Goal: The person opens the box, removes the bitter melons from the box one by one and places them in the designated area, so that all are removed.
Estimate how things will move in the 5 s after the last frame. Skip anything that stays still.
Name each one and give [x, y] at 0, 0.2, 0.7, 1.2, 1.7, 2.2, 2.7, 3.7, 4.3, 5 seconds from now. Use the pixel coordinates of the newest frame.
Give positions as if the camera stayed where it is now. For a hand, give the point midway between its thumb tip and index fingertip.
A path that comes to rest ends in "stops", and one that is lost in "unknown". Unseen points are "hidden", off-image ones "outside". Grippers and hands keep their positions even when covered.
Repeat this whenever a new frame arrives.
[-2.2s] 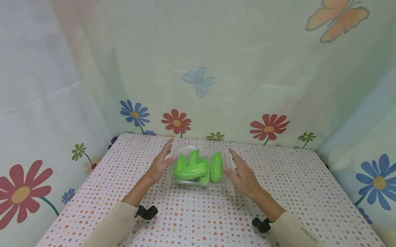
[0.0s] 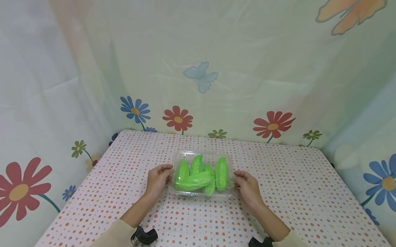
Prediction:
left hand: [181, 167] [181, 170] [182, 174] [182, 176] [181, 181] [183, 185] [185, 188] [184, 194] stops
right hand: [243, 174] [245, 176] [245, 179] [244, 181] [244, 186] [243, 188] [241, 190] [240, 196] [242, 201] [242, 199]

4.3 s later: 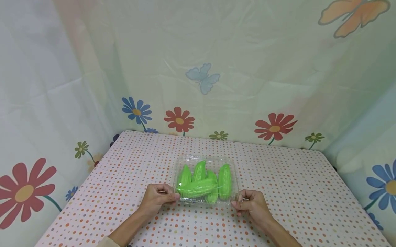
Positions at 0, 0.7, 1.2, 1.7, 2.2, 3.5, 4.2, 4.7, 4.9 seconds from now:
clear plastic clamshell box: [205, 180] [205, 179] [204, 178] [204, 177] [204, 177] [205, 172] stops
left hand: [185, 197] [185, 196] [179, 194] [181, 192] [181, 183] [180, 186] [179, 188] stops
right hand: [243, 203] [244, 202] [244, 195] [245, 183] [242, 181] [245, 155] [244, 143] [242, 144] [242, 145]

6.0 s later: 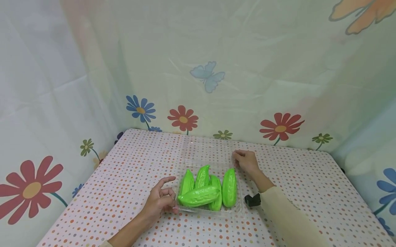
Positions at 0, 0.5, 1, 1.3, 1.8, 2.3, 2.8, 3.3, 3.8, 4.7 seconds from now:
left hand: [183, 188] [182, 189] [179, 181] [180, 173] [185, 161] [190, 157] stops
right hand: [243, 152] [243, 151] [247, 150] [250, 148] [241, 149] [231, 151] [216, 167] [207, 186] [204, 195] [206, 192]

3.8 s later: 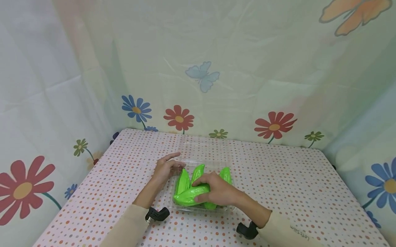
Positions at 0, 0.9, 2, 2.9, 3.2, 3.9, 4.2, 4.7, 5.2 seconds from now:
green bitter melon: [194, 196] [193, 191] [220, 160] [237, 158] [241, 161] [241, 171] [241, 173] stops
right hand: [201, 193] [202, 190] [230, 161] [248, 155] [253, 157] [253, 168] [254, 170] stops

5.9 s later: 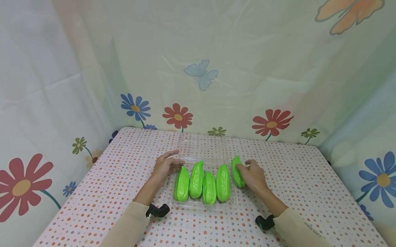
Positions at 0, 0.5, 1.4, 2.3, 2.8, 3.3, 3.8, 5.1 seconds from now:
green bitter melon: [223, 183] [223, 183] [223, 183] [223, 183] [223, 183] [222, 183] [222, 178] [243, 163]
right hand: [252, 163] [251, 158] [238, 162] [229, 170] [228, 171] [228, 171] [229, 165] [250, 152]

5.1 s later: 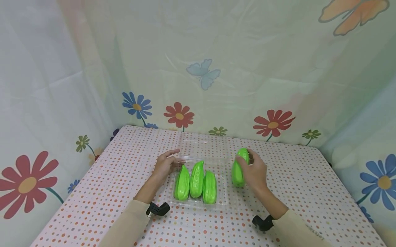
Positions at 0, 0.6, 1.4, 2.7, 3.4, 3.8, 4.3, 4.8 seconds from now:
green bitter melon: [243, 163] [250, 167] [253, 172] [252, 175] stops
right hand: [251, 152] [261, 153] [263, 160] [263, 162] [263, 163] [263, 163] [263, 163] [269, 157]

